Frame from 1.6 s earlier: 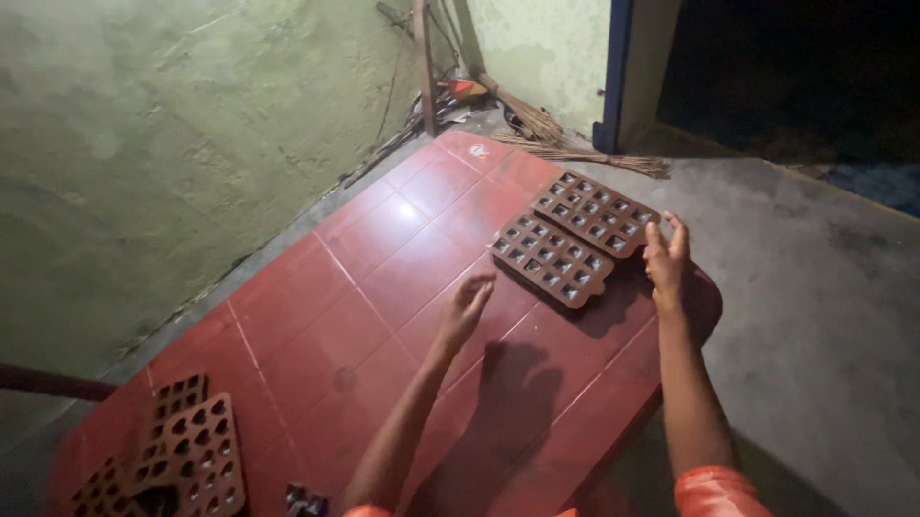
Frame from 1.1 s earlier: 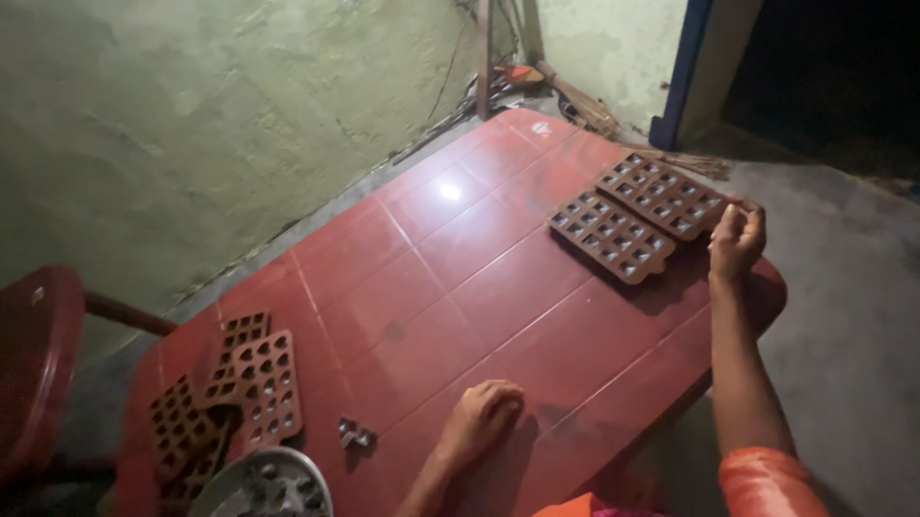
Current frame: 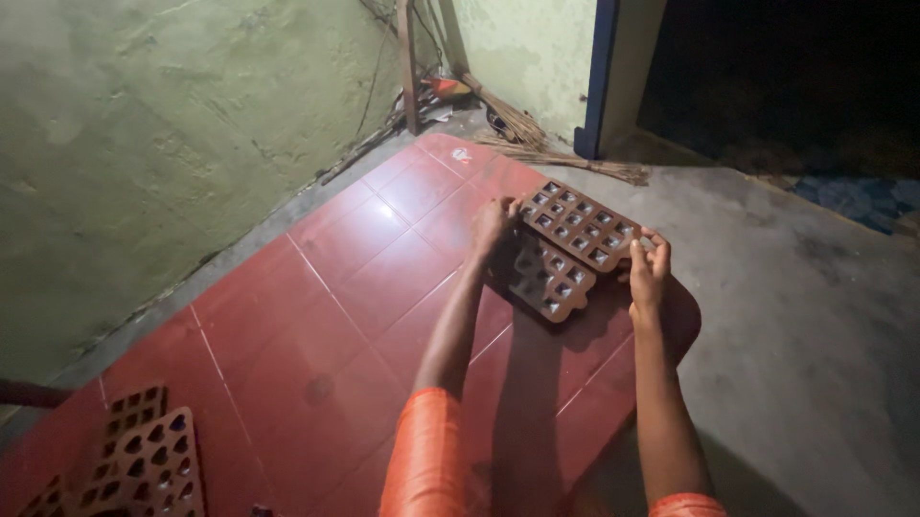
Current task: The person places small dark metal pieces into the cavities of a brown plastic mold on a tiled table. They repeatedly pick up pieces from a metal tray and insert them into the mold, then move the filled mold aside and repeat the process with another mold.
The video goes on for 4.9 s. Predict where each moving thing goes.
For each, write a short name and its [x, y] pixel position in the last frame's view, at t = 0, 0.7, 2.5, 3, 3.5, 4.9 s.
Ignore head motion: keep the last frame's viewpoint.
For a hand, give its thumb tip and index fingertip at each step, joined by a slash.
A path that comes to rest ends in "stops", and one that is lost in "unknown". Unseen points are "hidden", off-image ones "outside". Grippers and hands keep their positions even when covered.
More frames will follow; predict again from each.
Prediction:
brown mold filled with metal pieces: [579, 225] [590, 196] [544, 208] stops
left hand: [519, 203]/[516, 203] [533, 156]/[523, 160] [363, 396]/[366, 387] outside outside outside
right hand: [634, 243]/[643, 229] [645, 234]/[669, 219] [643, 241]/[646, 233] unknown

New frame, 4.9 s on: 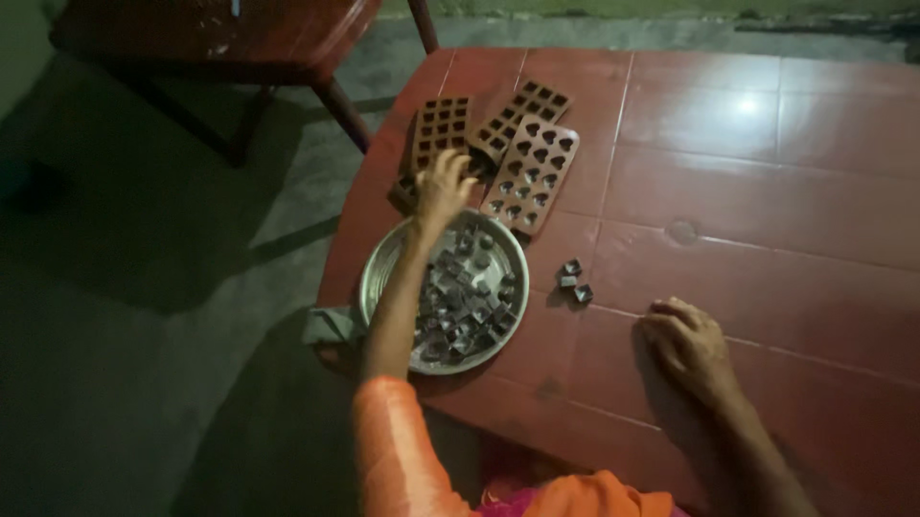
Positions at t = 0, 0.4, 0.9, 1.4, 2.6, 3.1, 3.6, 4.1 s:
brown square-cavity mold: [441, 132] [444, 131] [629, 347] [686, 301] [710, 294] stops
left hand: [473, 180]/[468, 159] [444, 148]/[444, 144] [592, 325]/[600, 315] [584, 301]/[599, 291] [615, 322]/[603, 273] [618, 320]/[607, 276] [619, 320]/[621, 287] [625, 322]/[627, 291]
right hand: [655, 335]/[649, 318] [650, 339]/[644, 322] [678, 357]/[688, 312] [719, 360]/[706, 337] [824, 329]/[836, 305] [791, 321]/[805, 294] [855, 322]/[866, 305] [780, 315]/[789, 294]

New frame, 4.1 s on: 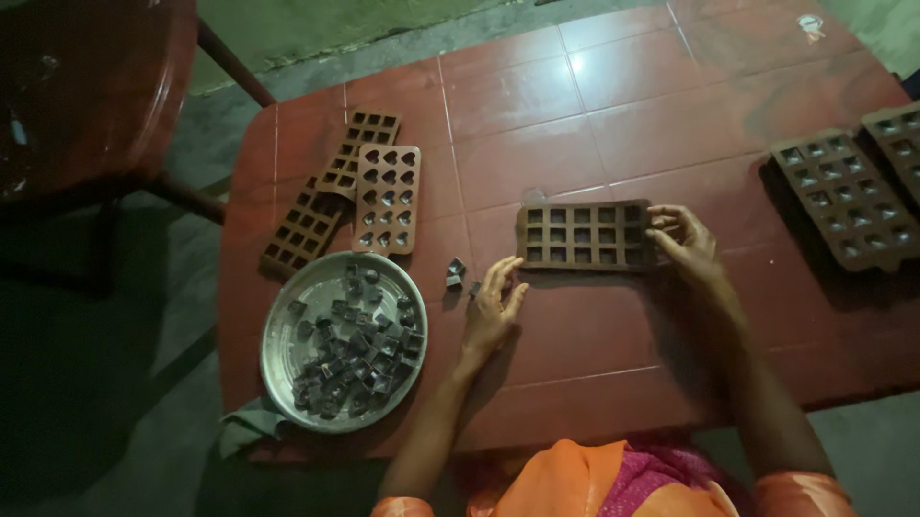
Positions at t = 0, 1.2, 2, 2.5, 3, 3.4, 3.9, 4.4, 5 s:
brown square-cavity mold: [586, 237] [580, 227] [588, 284] [571, 240] [578, 255] [575, 247] [575, 245] [578, 256] [572, 242]
left hand: [525, 288]/[518, 258] [511, 260]/[498, 233] [504, 271]/[507, 266] [507, 257]/[507, 247] [501, 267]/[505, 252] [506, 254]/[506, 247] [509, 263]/[506, 242] [500, 263]/[506, 251] [495, 267]/[498, 252]
right hand: [648, 234]/[649, 213] [651, 221]/[650, 209] [680, 246]/[677, 245] [637, 236]/[632, 223] [657, 239]/[657, 221] [643, 233]/[637, 213] [636, 242]/[633, 228] [650, 235]/[646, 231] [645, 239]/[640, 228]

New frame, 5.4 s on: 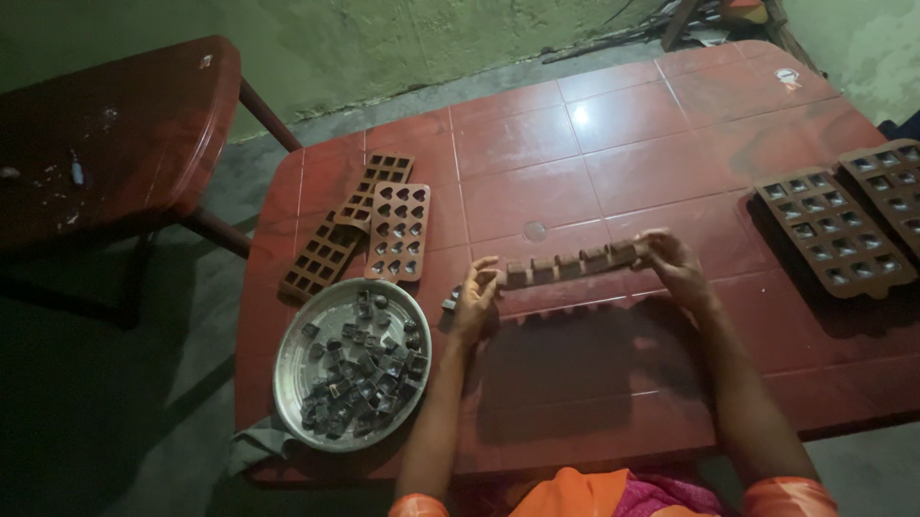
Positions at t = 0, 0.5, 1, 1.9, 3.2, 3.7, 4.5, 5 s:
brown square-cavity mold: [569, 266] [568, 261] [556, 252] [559, 253] [567, 263] stops
small dark square metal piece: [456, 293] [456, 293] hidden hidden [513, 276] [520, 280] [521, 274] [520, 271]
left hand: [499, 278]/[498, 264] [503, 279]/[504, 263] [449, 267]/[453, 261] [475, 280]/[469, 260] [517, 290]/[514, 267] [519, 291]/[507, 275] [518, 290]/[509, 271] [519, 289]/[507, 265]
right hand: [641, 249]/[638, 237] [633, 256]/[627, 231] [643, 239]/[640, 227] [592, 278]/[587, 264] [538, 287]/[530, 257] [539, 290]/[537, 282] [539, 288]/[534, 265] [540, 288]/[534, 263]

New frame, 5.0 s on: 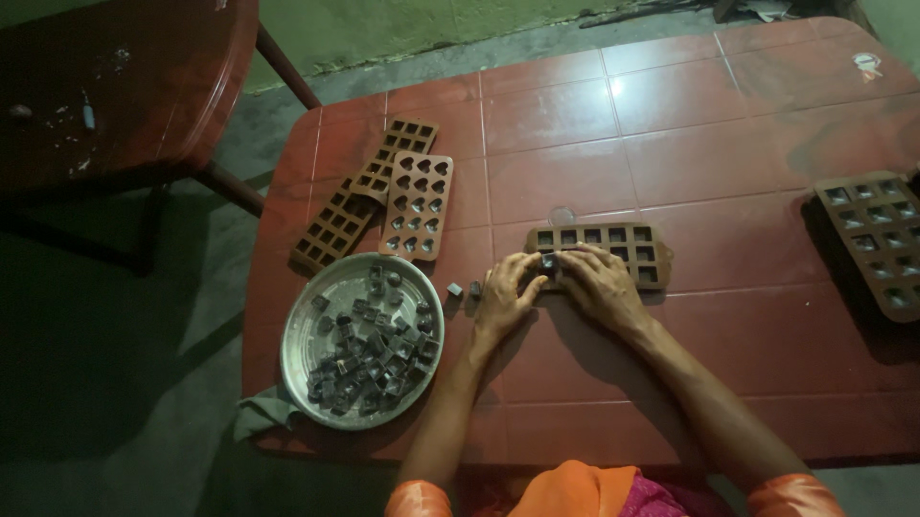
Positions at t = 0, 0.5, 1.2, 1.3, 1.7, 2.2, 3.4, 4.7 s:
small dark square metal piece: [548, 261] [548, 258] [547, 244] [549, 237] [547, 235] stops
left hand: [544, 280]/[534, 253] [544, 279]/[536, 248] [542, 269]/[536, 245] [544, 263]/[537, 238] stops
right hand: [566, 282]/[563, 254] [566, 276]/[564, 250] [564, 271]/[560, 242] [564, 267]/[561, 235] [558, 262]/[561, 230] stops

